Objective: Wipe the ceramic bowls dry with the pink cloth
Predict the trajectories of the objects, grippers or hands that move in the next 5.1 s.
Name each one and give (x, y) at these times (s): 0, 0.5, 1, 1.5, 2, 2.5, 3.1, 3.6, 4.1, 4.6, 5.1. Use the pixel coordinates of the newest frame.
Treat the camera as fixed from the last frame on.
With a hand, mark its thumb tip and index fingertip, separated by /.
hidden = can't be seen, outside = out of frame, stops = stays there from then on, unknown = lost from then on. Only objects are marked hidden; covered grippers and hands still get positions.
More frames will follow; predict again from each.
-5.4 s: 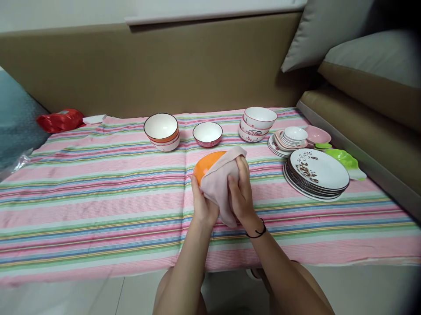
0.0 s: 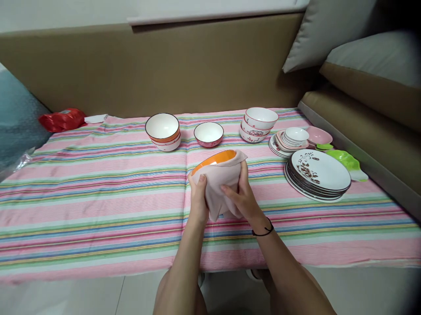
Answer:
orange ceramic bowl with white inside: (216, 170) (219, 169) (219, 168) (219, 168) (221, 169) (222, 176) (226, 175) (228, 180) (238, 195) outside hidden
pink cloth: (220, 184) (222, 181) (223, 180) (223, 180) (224, 183) (229, 182) (236, 182) (245, 190) (257, 207) outside hidden
left hand: (201, 174)/(201, 167) (224, 184)/(203, 167) (221, 183)/(202, 167) (218, 181)/(202, 167) unknown
right hand: (221, 185)/(240, 153) (222, 185)/(241, 153) (229, 178)/(243, 151) (227, 179)/(243, 150) (240, 171)/(243, 151) (226, 185)/(241, 158) (236, 184)/(248, 162) (256, 164)/(232, 161) (267, 176)/(248, 167) unknown

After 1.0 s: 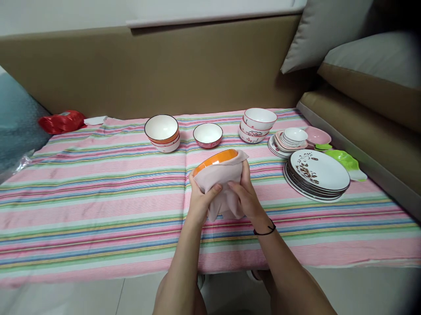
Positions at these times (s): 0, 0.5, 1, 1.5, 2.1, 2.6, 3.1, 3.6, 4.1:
orange ceramic bowl with white inside: (218, 169) (218, 169) (220, 169) (221, 177) (225, 176) (227, 181) (237, 196) outside hidden
pink cloth: (222, 181) (222, 181) (223, 184) (228, 183) (235, 183) (244, 190) (256, 208) outside hidden
right hand: (228, 179)/(242, 152) (226, 180)/(242, 151) (238, 172)/(242, 152) (225, 186)/(240, 159) (235, 185)/(246, 163) (255, 165)/(231, 162) (266, 177)/(247, 167) unknown

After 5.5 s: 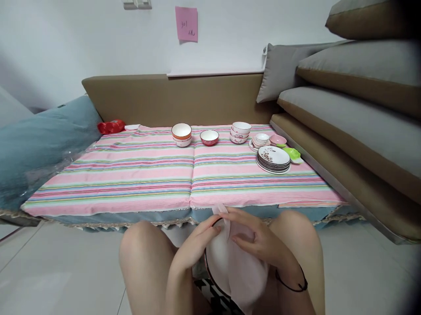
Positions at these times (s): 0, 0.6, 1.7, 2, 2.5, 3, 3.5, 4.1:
orange ceramic bowl with white inside: (230, 256) (229, 249) (227, 246) (225, 236) (227, 230) (230, 230) (231, 230) (229, 210)
pink cloth: (245, 263) (241, 255) (246, 252) (240, 244) (240, 239) (242, 240) (242, 238) (240, 220)
left hand: (220, 225)/(229, 213) (220, 218)/(219, 198) (213, 216)/(213, 209) (209, 211)/(206, 207) (212, 207)/(214, 199) (221, 204)/(238, 199) (225, 201)/(237, 196) (212, 200)/(216, 195)
right hand: (235, 237)/(221, 213) (234, 221)/(217, 208) (249, 201)/(231, 199) (235, 215)/(225, 201) (241, 219)/(231, 202) (245, 220)/(234, 202) (246, 219)/(237, 202) (247, 203)/(246, 186)

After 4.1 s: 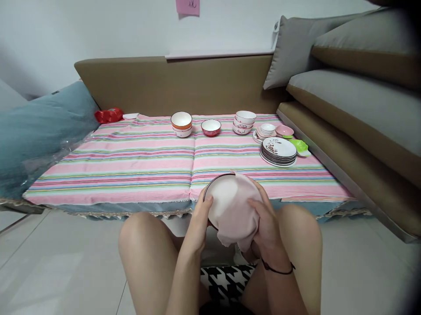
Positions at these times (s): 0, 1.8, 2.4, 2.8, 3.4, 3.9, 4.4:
orange ceramic bowl with white inside: (229, 205) (226, 223) (218, 213) (222, 220) (221, 214) (214, 215) (217, 219)
pink cloth: (239, 215) (259, 240) (228, 221) (238, 218) (248, 240) (223, 244) (220, 227)
left hand: (210, 194)/(215, 188) (207, 203)/(213, 208) (208, 204)/(212, 207) (207, 202)/(222, 214) (193, 194)/(195, 213) (188, 197)/(192, 218) (199, 204)/(198, 229)
right hand: (248, 198)/(247, 180) (249, 194)/(230, 185) (232, 210)/(226, 218) (244, 199)/(249, 220) (247, 193)/(239, 195) (224, 211)/(211, 189) (234, 200)/(231, 189)

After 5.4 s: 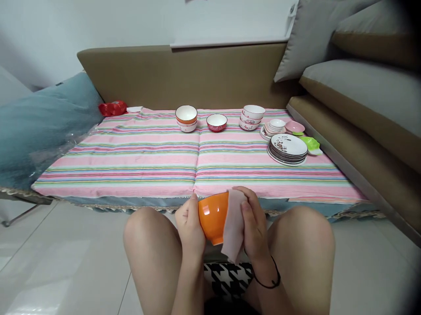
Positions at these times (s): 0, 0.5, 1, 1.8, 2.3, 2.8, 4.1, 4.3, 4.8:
orange ceramic bowl with white inside: (220, 217) (218, 223) (213, 212) (212, 213) (210, 214) (212, 219) stops
pink cloth: (234, 225) (233, 225) (227, 222) (214, 213) (222, 211) (215, 211) (208, 210) (208, 212) (211, 217)
left hand: (196, 194)/(196, 219) (198, 197)/(195, 219) (190, 195)/(193, 212) (190, 198)/(194, 214) (186, 199)/(191, 218) (182, 199)/(195, 219) (190, 201)/(196, 209) (190, 200)/(197, 209) (180, 202)/(199, 213)
right hand: (245, 201)/(233, 192) (237, 194)/(238, 211) (231, 208)/(231, 185) (215, 215)/(222, 195) (224, 211)/(230, 187) (208, 218)/(216, 191) (203, 229)/(203, 203) (206, 228)/(198, 212) (215, 216)/(205, 202)

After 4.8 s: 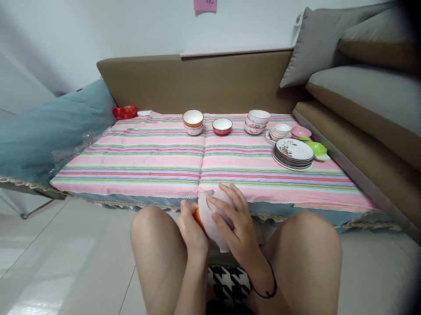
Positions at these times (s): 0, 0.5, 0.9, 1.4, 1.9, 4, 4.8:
orange ceramic bowl with white inside: (214, 215) (221, 211) (226, 209) (231, 205) (225, 208) (227, 210) (222, 201)
pink cloth: (214, 214) (221, 210) (233, 207) (253, 226) (228, 203) (246, 221) (244, 214)
left hand: (186, 199)/(202, 212) (205, 196)/(210, 208) (216, 202)/(220, 209) (218, 207)/(216, 208) (221, 208)/(219, 206) (226, 226)/(228, 213) (215, 215)/(211, 200)
right hand: (218, 214)/(209, 200) (220, 209)/(225, 187) (237, 198)/(241, 181) (260, 192)/(242, 187) (227, 211)/(233, 186) (251, 206)/(245, 184) (256, 198)/(244, 179)

